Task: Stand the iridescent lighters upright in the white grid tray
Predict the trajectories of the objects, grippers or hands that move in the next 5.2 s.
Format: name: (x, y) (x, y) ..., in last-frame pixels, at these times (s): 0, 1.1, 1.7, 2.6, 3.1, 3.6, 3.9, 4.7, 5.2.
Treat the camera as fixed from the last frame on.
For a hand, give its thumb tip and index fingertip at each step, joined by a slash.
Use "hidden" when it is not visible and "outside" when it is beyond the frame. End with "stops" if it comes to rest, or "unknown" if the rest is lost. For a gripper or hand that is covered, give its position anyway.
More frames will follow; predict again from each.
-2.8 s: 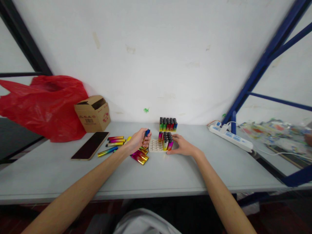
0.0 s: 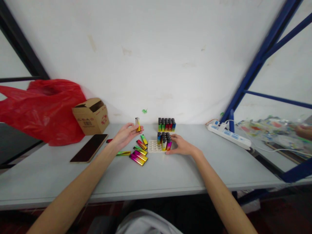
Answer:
silver-gold lighter: (138, 125) (145, 139) (146, 139) (158, 141) stops
red-gold lighter: (141, 144) (141, 144) (141, 144) (141, 144) (141, 144) (141, 144) (141, 144) (144, 137) (144, 133)
left hand: (140, 126)/(136, 126) (148, 134)/(148, 140) (148, 133)/(148, 140) (159, 139)/(159, 137) (160, 142)/(161, 137) (141, 139)/(142, 136) (139, 143)/(143, 141) (142, 134)/(143, 128) (146, 129)/(147, 128)

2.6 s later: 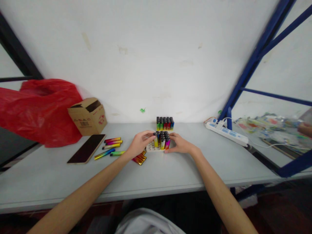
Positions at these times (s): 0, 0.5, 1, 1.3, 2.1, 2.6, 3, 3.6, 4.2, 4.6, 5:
red-gold lighter: (140, 144) (140, 144) (140, 144) (140, 144) (142, 136) (142, 132) (142, 136) (142, 137) (143, 136) (154, 139) (157, 140)
left hand: (157, 138)/(157, 136) (158, 140)/(159, 136) (140, 138)/(141, 136) (137, 143)/(141, 140) (140, 133)/(141, 127) (144, 128)/(145, 128) (145, 128)/(147, 135) (144, 132)/(143, 136) (146, 132)/(147, 134) (157, 141)/(158, 139) (160, 142)/(161, 139)

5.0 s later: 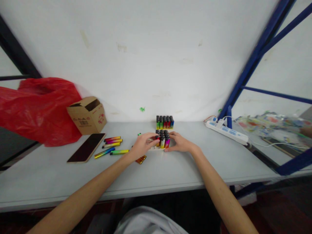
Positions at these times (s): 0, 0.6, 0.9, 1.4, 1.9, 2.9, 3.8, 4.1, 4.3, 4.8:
red-gold lighter: (113, 138) (113, 138) (113, 138) (114, 138) (123, 125) (148, 139) (157, 139) stops
left hand: (160, 141)/(161, 138) (160, 141)/(163, 135) (160, 142)/(161, 130) (110, 140)/(112, 140) (127, 125)/(125, 125) (150, 133)/(150, 140) (156, 138)/(157, 136) (158, 142)/(160, 139) stops

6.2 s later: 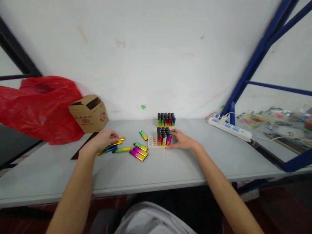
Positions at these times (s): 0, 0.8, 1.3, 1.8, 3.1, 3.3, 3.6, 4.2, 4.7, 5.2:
purple-gold lighter: (117, 139) (133, 129) (141, 136) (142, 136) (154, 132) stops
green-gold lighter: (144, 135) (144, 135) (144, 135) (144, 135) (144, 135) (144, 135) (141, 137) (136, 124) (142, 134) (142, 133)
left hand: (121, 141)/(118, 141) (139, 124)/(140, 129) (143, 129)/(143, 138) (145, 132)/(144, 138) (143, 130)/(146, 125) (135, 135)/(138, 129) (142, 137)/(144, 135) (142, 119)/(143, 118) (150, 127)/(147, 135) (150, 129)/(145, 134)

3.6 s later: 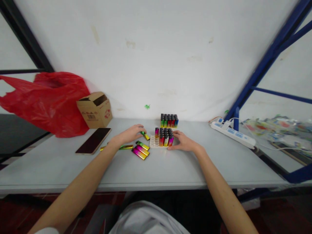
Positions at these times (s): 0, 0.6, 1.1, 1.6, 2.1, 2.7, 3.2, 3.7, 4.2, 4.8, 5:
green-gold lighter: (145, 135) (143, 123) (148, 133) (147, 132) (148, 132) (150, 133) (155, 134) stops
silver-gold lighter: (116, 141) (116, 141) (116, 141) (116, 141) (116, 141) (116, 141) (116, 141) (116, 141) (116, 141) (135, 128) (140, 124)
left hand: (144, 136)/(146, 135) (146, 118)/(147, 118) (153, 127)/(150, 134) (153, 129)/(148, 133) (155, 128)/(151, 133) (156, 128)/(154, 132) (157, 134)/(160, 132) (157, 135)/(160, 128) (120, 137)/(118, 137) unknown

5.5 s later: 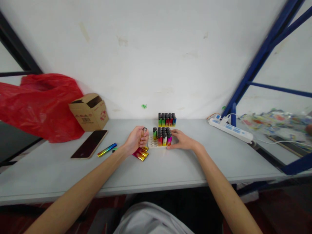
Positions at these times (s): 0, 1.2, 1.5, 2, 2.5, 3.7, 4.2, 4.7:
silver-gold lighter: (144, 133) (145, 136) (150, 134) (155, 135) stops
blue-gold lighter: (107, 150) (107, 150) (107, 150) (107, 150) (107, 150) (133, 129) (139, 130) (138, 133)
left hand: (146, 129)/(144, 136) (149, 130)/(150, 134) (152, 130)/(153, 131) (155, 136)/(157, 134) (149, 136)/(148, 126) (138, 131)/(137, 129) (141, 124)/(143, 132) (139, 128)/(139, 136)

